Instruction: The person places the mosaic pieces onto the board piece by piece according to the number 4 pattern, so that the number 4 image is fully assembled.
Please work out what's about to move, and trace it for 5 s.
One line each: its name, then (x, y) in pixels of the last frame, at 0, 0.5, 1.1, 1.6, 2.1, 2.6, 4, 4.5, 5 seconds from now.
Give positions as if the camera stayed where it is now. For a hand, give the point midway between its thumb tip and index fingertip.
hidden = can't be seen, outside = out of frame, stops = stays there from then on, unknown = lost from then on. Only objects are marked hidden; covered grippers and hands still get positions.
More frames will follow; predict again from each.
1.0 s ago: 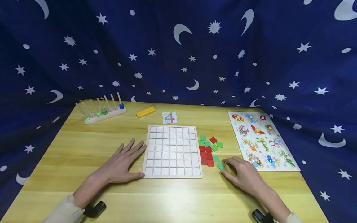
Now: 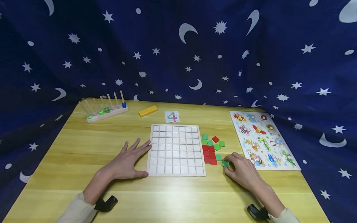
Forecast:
green square mosaic tile: (225, 164) (225, 160) (210, 141) (192, 132) (183, 128) stops
right hand: (229, 166) (229, 162) (211, 144) (195, 133) (187, 129) (185, 129) (217, 143) (224, 158) (224, 159)

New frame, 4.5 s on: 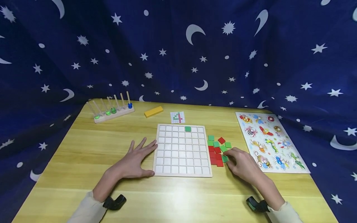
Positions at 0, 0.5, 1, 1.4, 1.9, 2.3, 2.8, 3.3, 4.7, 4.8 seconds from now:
green square mosaic tile: (225, 159) (226, 159) (216, 144) (194, 139) (185, 135) (183, 135) stops
right hand: (230, 160) (231, 160) (216, 146) (198, 139) (188, 136) (186, 137) (185, 137) (187, 139) (234, 146) (234, 146)

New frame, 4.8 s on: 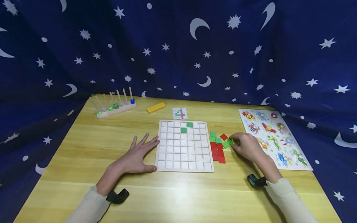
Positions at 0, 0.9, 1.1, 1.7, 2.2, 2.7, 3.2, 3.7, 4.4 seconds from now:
light green square mosaic tile: (230, 141) (217, 134) (209, 134) (188, 135) (177, 135) stops
right hand: (236, 143) (221, 135) (213, 135) (191, 136) (182, 137) (181, 139) (182, 139) (197, 138) (231, 146)

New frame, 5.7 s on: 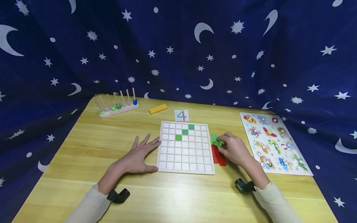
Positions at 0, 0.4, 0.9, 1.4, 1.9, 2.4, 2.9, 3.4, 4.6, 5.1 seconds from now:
light green square mosaic tile: (218, 143) (203, 143) (189, 143) (179, 142) (175, 142) (173, 143) stops
right hand: (222, 145) (206, 144) (192, 145) (181, 144) (177, 144) (175, 144) stops

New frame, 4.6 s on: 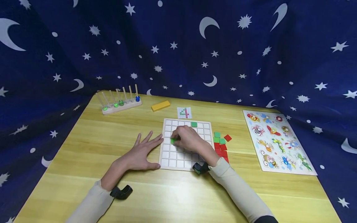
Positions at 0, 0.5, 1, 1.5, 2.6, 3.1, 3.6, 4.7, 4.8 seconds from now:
green square mosaic tile: (217, 134) (217, 134) (217, 134) hidden (217, 134) (217, 133) (217, 133) (209, 129) (205, 129)
right hand: (175, 143) (176, 143) (177, 141) (202, 128) (222, 133) (222, 134) (222, 132) (211, 130) (207, 131)

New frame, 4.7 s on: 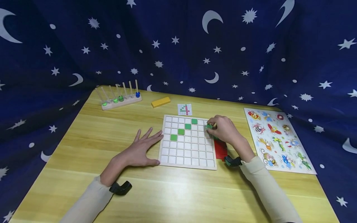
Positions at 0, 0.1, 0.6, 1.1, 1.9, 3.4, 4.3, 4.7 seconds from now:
green square mosaic tile: (210, 126) (206, 127) (186, 136) (176, 143) (173, 144) stops
light green square mosaic tile: (217, 137) (217, 137) (217, 137) (217, 137) (217, 137) (216, 136) (217, 132) (208, 134)
right hand: (211, 128) (207, 129) (188, 137) (178, 145) (175, 147) (221, 135) (220, 133) (211, 135)

